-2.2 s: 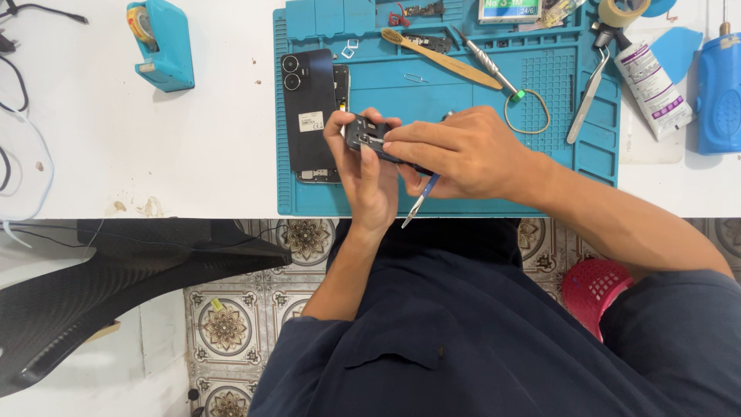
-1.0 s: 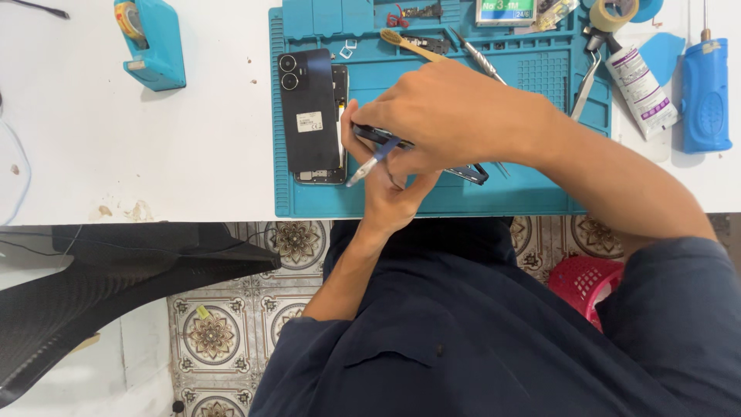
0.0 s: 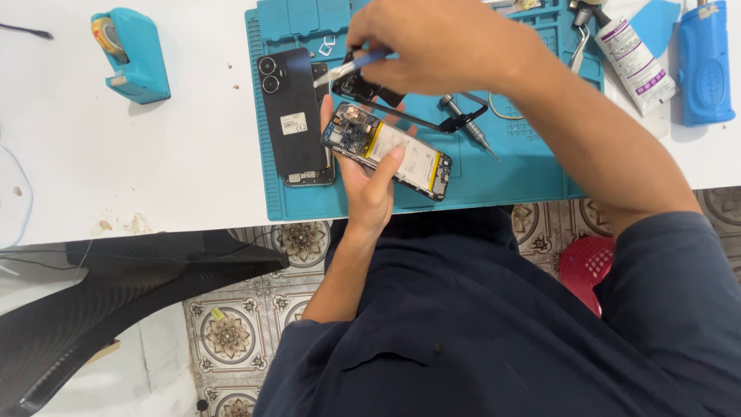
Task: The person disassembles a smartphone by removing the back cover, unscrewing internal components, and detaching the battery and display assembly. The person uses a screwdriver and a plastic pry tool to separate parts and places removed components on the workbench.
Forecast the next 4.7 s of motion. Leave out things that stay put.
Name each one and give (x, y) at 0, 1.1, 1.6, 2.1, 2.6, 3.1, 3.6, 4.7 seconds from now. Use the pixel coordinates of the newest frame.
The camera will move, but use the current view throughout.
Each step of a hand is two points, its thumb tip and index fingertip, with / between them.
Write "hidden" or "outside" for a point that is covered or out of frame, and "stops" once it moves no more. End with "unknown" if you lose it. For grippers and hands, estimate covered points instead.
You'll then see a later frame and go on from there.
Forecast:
opened smartphone body with battery: (387, 151) (386, 161) (384, 159) (389, 169) (394, 174) (395, 173) (397, 159) (398, 143)
black plastic phone midframe: (405, 102) (403, 105) (375, 74) (344, 38) (316, 92) (308, 100) (305, 88) (305, 88)
blue-handled pry tool: (368, 59) (389, 51) (378, 47) (368, 43) (357, 39) (352, 56) (425, 43) (477, 43)
left hand: (400, 152)/(329, 99) (389, 141)/(330, 96) (383, 140)/(329, 96) (389, 154)/(358, 110) (411, 173)/(370, 114) (409, 165)/(365, 106) (401, 159)/(377, 105) (384, 126)/(386, 105)
right hand: (366, 69)/(362, 48) (398, 68)/(377, 47) unknown

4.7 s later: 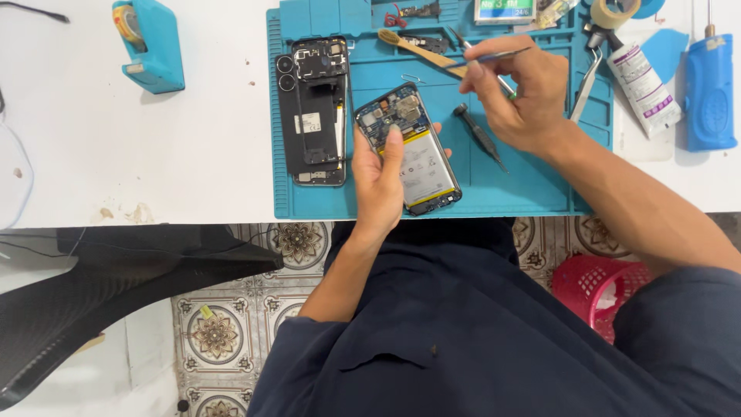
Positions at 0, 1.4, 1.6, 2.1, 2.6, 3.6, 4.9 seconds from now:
opened smartphone body with battery: (409, 149) (425, 150) (425, 149) (425, 149) (431, 150) (427, 149) (423, 124)
blue-handled pry tool: (492, 58) (494, 22) (476, 37) (480, 59) (487, 87) (505, 52) hidden
left hand: (396, 132)/(398, 112) (445, 200)/(420, 139) (447, 190)/(421, 133) (432, 130)/(445, 37) (421, 170)/(448, 92) (421, 172)/(437, 88) (426, 118)/(465, 108)
right hand: (478, 59)/(479, 51) (484, 31)/(467, 24) (475, 38)/(460, 29) (485, 60)/(476, 55) (485, 56)/(479, 76) (517, 1)/(496, 7) outside

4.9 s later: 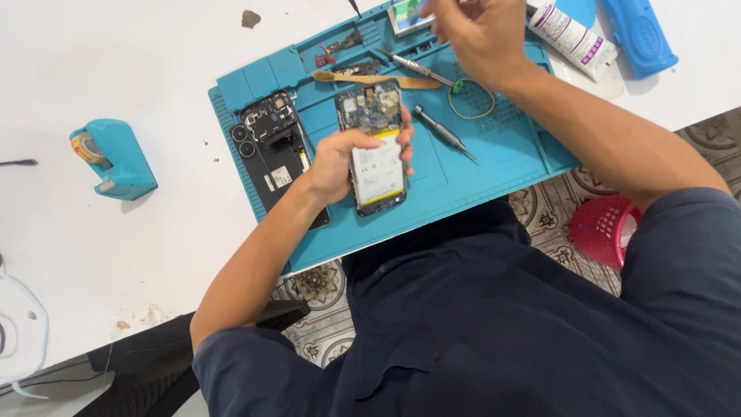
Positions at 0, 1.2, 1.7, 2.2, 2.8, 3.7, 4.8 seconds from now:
left hand: (376, 139)/(409, 117) (398, 124)/(403, 105) stops
right hand: outside (397, 65)/(403, 73) (394, 61)/(403, 77) (389, 58)/(401, 79) (386, 59)/(401, 81) (386, 61)/(399, 80) (391, 61)/(402, 75)

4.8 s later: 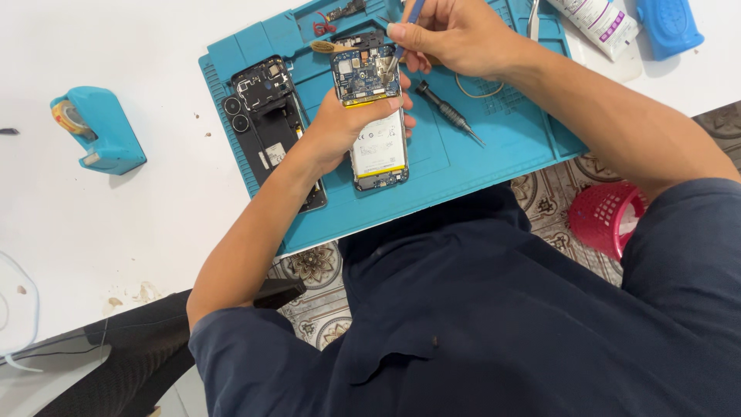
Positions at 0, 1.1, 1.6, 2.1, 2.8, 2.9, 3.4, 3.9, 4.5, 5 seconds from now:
opened smartphone body with battery: (373, 119) (372, 121) (373, 122) (372, 122) (374, 122) (374, 121) (376, 123) (380, 121) (385, 158) (385, 163)
blue-handled pry tool: (411, 21) (408, 29) (412, 28) (406, 31) (407, 30) (407, 30) (404, 33) (413, 25) (405, 43) (401, 46)
left hand: (399, 101)/(404, 84) (400, 103)/(404, 85) (399, 102)/(404, 86) (398, 102)/(404, 87) (400, 103)/(405, 91) (401, 103)/(406, 91) (403, 103)/(407, 92) (394, 111)/(404, 80) (411, 152)/(419, 134) (414, 162)/(420, 151)
right hand: (395, 33)/(406, 49) (397, 26)/(405, 49) (390, 49)/(400, 63) (388, 45)/(402, 66) (388, 42)/(399, 65) (389, 42)/(400, 67) (386, 42)/(396, 70) (392, 41)/(392, 46) (389, 64)/(397, 76) (385, 70)/(394, 81)

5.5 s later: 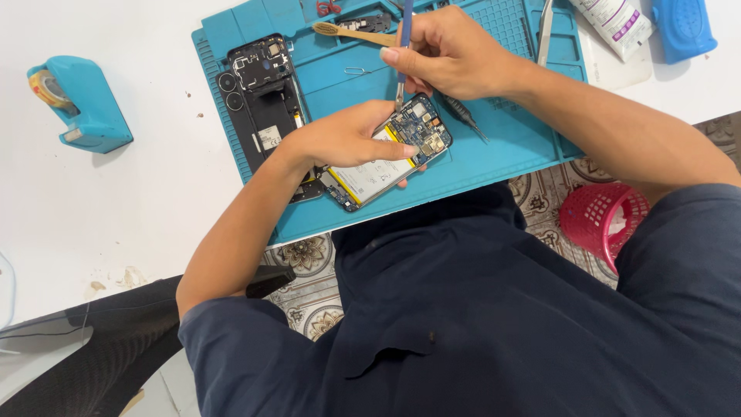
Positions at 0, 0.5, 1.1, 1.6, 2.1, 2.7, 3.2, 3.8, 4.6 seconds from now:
opened smartphone body with battery: (386, 154) (386, 154) (386, 152) (385, 149) (387, 147) (387, 147) (388, 148) (389, 135) (386, 135)
blue-handled pry tool: (405, 37) (404, 35) (403, 32) (406, 24) (408, 21) (407, 23) (415, 25) (422, 11) (419, 88)
left hand: (414, 155)/(420, 144) (414, 152)/(419, 145) (414, 146)/(419, 135) (412, 143)/(422, 126) (413, 138)/(422, 114) (413, 140)/(421, 120) (418, 140)/(424, 129) (416, 127)/(425, 96) (416, 136)/(426, 95)
right hand: (389, 57)/(394, 72) (390, 58)/(399, 74) (387, 53)/(390, 70) (389, 47)/(396, 68) (392, 45)/(398, 64) (389, 47)/(391, 65) (396, 47)/(407, 64) outside (421, 109)/(406, 98)

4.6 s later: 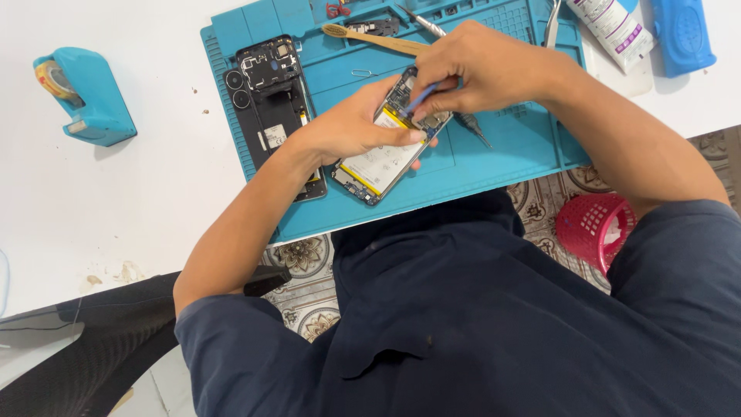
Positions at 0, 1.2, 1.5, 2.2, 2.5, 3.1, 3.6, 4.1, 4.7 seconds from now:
opened smartphone body with battery: (391, 138) (391, 98) (386, 92) (375, 87) stops
blue-handled pry tool: (426, 93) (487, 2) (479, 28) (449, 77) (441, 75) (448, 62) (432, 88) stops
left hand: (421, 140)/(431, 99) (398, 55)/(416, 58) (354, 26)/(414, 39) (328, 21)/(403, 33) (328, 24)/(400, 22) (326, 21)/outside (321, 20)/(394, 25) (323, 22)/(397, 36) (331, 23)/(398, 40)
right hand: (427, 114)/(413, 102) (447, 1)/outside (449, 7)/outside (411, 64)/(402, 51) (405, 67)/(396, 51) (408, 58)/(403, 36) (395, 75)/(385, 54) (395, 76)/(383, 54) (412, 85)/(384, 53)

